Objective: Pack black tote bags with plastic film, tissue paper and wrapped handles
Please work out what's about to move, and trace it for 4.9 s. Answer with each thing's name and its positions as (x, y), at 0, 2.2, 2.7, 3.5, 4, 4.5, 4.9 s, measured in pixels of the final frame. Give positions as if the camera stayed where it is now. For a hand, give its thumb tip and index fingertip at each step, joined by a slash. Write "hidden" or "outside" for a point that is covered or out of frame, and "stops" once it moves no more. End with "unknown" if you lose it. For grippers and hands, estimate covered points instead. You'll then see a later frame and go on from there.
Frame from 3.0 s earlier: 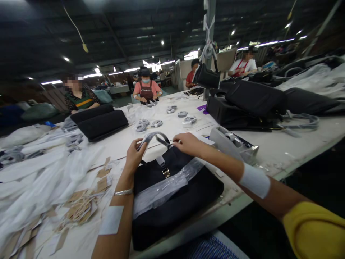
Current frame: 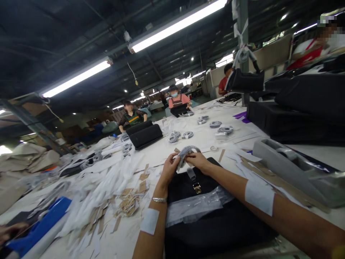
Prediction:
black tote bag with plastic film band: (208, 212) (201, 209) (205, 208) (203, 207) (197, 192) (197, 196) (210, 209)
brown and white cardboard strip: (178, 153) (184, 157) (185, 156) (187, 155) (187, 154) (184, 155) (187, 157)
left hand: (181, 156)/(180, 154) (189, 159)/(188, 154) (185, 159)/(187, 156) (187, 161)/(187, 153) (186, 159)/(186, 153) (186, 158)/(185, 152) (189, 161)/(185, 155)
right hand: (183, 157)/(181, 158) (187, 158)/(187, 158) (186, 160)/(187, 158) (187, 157)/(188, 157) (187, 156)/(186, 154) (187, 155)/(185, 153) (202, 159)/(199, 155)

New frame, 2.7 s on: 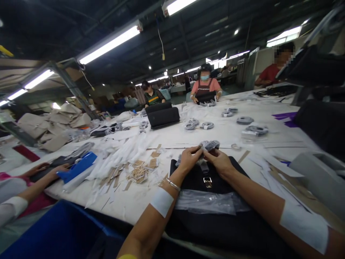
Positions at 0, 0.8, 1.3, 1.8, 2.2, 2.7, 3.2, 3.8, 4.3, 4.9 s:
black tote bag with plastic film band: (213, 204) (211, 202) (208, 186) (207, 189) (216, 205) (211, 201) (211, 201) (213, 198) (214, 206) (211, 204)
piece of clear tape: hidden hidden hidden hidden hidden hidden outside outside (207, 154) (204, 149)
left hand: (202, 150)/(204, 148) (203, 152)/(204, 144) (202, 150)/(204, 144) (203, 149)/(203, 142) (206, 153)/(203, 146) (206, 154)/(203, 146) (205, 153)/(202, 146) (205, 152)/(205, 146) (206, 153)/(201, 141) (206, 155)/(203, 140)
right hand: (202, 151)/(204, 150) (205, 148)/(205, 149) (206, 147)/(204, 146) (205, 146)/(203, 143) (223, 155)/(221, 149) outside outside outside (207, 152)/(206, 154) (205, 148)/(208, 155)

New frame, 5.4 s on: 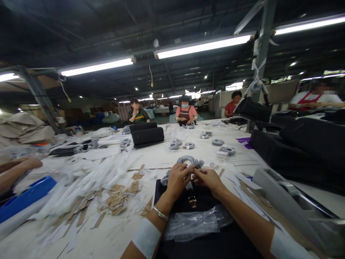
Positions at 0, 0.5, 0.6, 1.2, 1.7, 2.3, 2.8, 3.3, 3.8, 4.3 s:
black tote bag with plastic film band: (197, 223) (198, 224) (198, 223) (200, 226) (195, 216) (195, 200) (194, 218) (197, 221) (194, 216) (194, 216)
brown and white cardboard strip: (192, 168) (193, 171) (193, 170) (192, 169) (190, 167) (186, 166) (183, 161) hidden hidden hidden
coiled strap wrapped in film: (187, 162) (188, 164) (188, 164) (192, 164) (192, 165) (190, 166) (184, 169) (180, 165) stops
left hand: (190, 173)/(195, 166) (191, 175)/(195, 166) (191, 174)/(194, 165) (190, 173)/(192, 164) (189, 172)/(188, 161) (188, 172)/(185, 162) (189, 165)/(185, 165) (180, 157)/(179, 152) (165, 152)/(166, 151) (140, 171)/(139, 170)
right hand: (191, 169)/(193, 175) (193, 174)/(194, 174) (193, 174)/(194, 174) (193, 172)/(192, 166) (193, 170)/(191, 167) (192, 168)/(189, 167) (198, 164)/(196, 164) (200, 166)/(197, 162) (194, 172)/(192, 166) (192, 173)/(190, 168)

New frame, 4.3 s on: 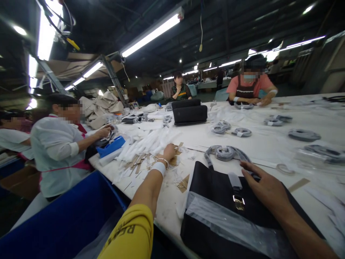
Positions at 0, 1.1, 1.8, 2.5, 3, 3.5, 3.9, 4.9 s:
brown hang tag with string: (175, 158) (191, 148) (213, 152) (223, 148) (232, 153) (221, 161) (218, 160) (210, 161)
left hand: (179, 148)/(178, 146) (194, 125)/(196, 126) (225, 130)/(224, 125) (226, 123)/(225, 119) (245, 132)/(242, 129) (214, 154)/(209, 155) (214, 161)/(211, 160) (209, 159)/(207, 161)
right hand: (244, 169)/(241, 162) (230, 152)/(226, 140) (222, 151)/(216, 147) (235, 147)/(230, 144) (226, 150)/(224, 144) (231, 150)/(226, 153) (226, 155)/(222, 160) (215, 158)/(214, 156)

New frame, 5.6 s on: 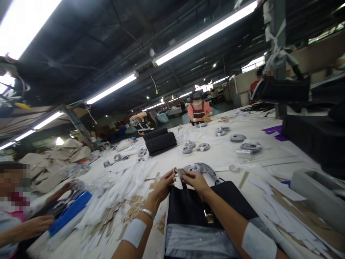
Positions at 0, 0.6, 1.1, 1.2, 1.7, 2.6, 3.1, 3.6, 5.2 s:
black tote bag with plastic film band: (209, 230) (209, 230) (209, 230) (209, 230) (209, 230) (217, 242) (208, 226) (168, 134) (156, 134)
black tote bag with wrapped handles: (337, 110) (337, 110) (337, 110) (337, 110) (337, 110) (337, 110) hidden hidden outside
coiled strap wrapped in film: (196, 169) (196, 169) (196, 169) (196, 169) (196, 169) (190, 174) (187, 169) hidden hidden
brown hang tag with string: (177, 182) (178, 182) (170, 182) (163, 183) hidden hidden hidden hidden hidden
left hand: (176, 174)/(176, 169) (183, 177)/(184, 171) (170, 180)/(171, 172) (163, 181)/(163, 173) (167, 206)/(170, 201) (171, 225)/(166, 210) (169, 223)/(165, 214) (140, 138)/(138, 134) unknown
right hand: (182, 176)/(179, 171) (181, 178)/(177, 178) (184, 174)/(185, 177) (185, 176)/(185, 177) (184, 175)/(184, 173) (267, 225)/(265, 219) unknown

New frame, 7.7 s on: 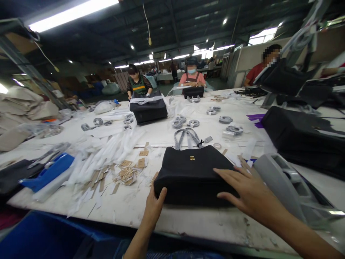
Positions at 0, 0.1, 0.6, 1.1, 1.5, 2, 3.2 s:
black tote bag with wrapped handles: (194, 175) (194, 175) (195, 129) (197, 167) (197, 170) (199, 176) (204, 177)
left hand: (164, 185)/(158, 173) (163, 185)/(157, 175) (174, 163)/(166, 150) (164, 168)/(161, 163) (160, 177)/(157, 168) (199, 179)/(198, 159) (239, 187)/(223, 190)
right hand: (220, 191)/(215, 170) (210, 189)/(207, 172) (211, 126)/(212, 124) (205, 200)/(205, 207) (232, 178)/(236, 164) (232, 194)/(237, 173) (231, 198)/(232, 180)

